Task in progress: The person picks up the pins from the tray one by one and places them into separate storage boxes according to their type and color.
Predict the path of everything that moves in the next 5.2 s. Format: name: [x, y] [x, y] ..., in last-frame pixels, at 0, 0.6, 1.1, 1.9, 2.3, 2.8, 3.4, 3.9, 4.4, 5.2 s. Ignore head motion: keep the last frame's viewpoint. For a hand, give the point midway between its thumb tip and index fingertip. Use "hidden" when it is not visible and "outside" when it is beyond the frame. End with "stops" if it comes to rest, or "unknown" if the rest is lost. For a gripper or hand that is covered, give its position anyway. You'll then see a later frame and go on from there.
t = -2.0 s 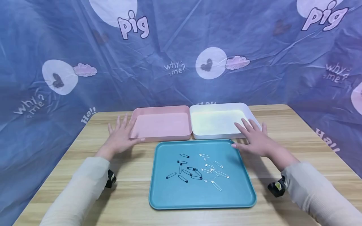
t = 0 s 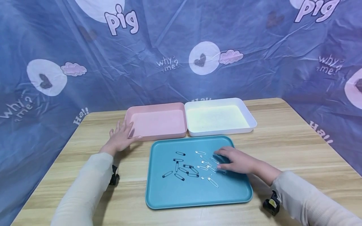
silver safety pin: [215, 160] [215, 160] [214, 160] [213, 160] [210, 157] [205, 148] [197, 140] [190, 133] [182, 128] [177, 123]
right hand: [219, 161] [220, 163] [221, 163] [221, 163] [219, 158] [213, 148] [204, 139] [197, 134] [188, 130] [183, 122]

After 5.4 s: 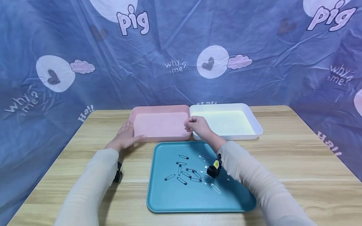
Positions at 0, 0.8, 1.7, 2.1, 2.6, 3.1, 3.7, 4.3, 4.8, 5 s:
silver safety pin: [182, 125] [174, 123] [168, 123] [167, 125] stops
right hand: [188, 124] [180, 123] [174, 124] [173, 125] [174, 126] [174, 126] [176, 124] [180, 126] [188, 131] [190, 134]

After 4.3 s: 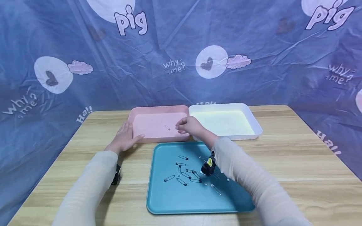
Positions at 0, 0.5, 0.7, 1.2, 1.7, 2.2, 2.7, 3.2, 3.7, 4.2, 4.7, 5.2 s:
silver safety pin: [204, 158] [204, 158] [204, 158] [204, 158] [204, 158] [204, 158] [204, 158] [204, 158] [202, 157] [202, 157] [199, 153] [193, 147]
right hand: [179, 127] [186, 132] [189, 134] [195, 143] [200, 148] [204, 152] [206, 156] [209, 158] [207, 159] [207, 159] [204, 155] [198, 150]

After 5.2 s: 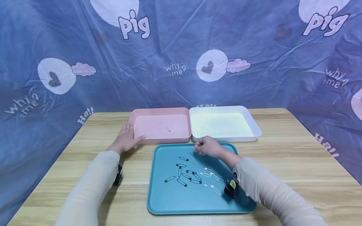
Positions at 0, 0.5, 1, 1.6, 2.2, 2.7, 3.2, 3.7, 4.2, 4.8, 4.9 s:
silver safety pin: [194, 149] [189, 144] [184, 136] [181, 128] [178, 125] [176, 125] [173, 125] [171, 128] [172, 130] stops
right hand: [199, 151] [194, 145] [189, 137] [186, 128] [181, 126] [180, 126] [177, 125] [176, 127] stops

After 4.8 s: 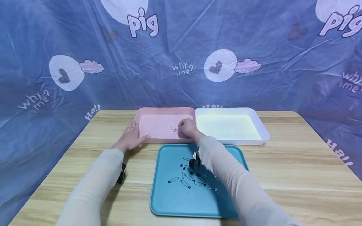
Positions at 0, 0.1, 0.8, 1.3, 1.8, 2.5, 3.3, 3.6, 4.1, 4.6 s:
right hand: [181, 129] [182, 129] [189, 127] [195, 131] [200, 141] [209, 158] [217, 168] [216, 169] stops

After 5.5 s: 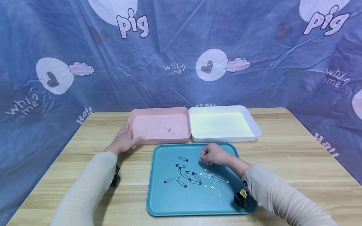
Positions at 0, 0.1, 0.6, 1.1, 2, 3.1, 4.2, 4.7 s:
silver safety pin: [203, 163] [202, 162] [200, 158] [195, 152] [189, 137] [180, 127] [176, 123] [176, 127]
right hand: [205, 162] [205, 161] [201, 158] [196, 150] [191, 134] [183, 124] [179, 119] [179, 122]

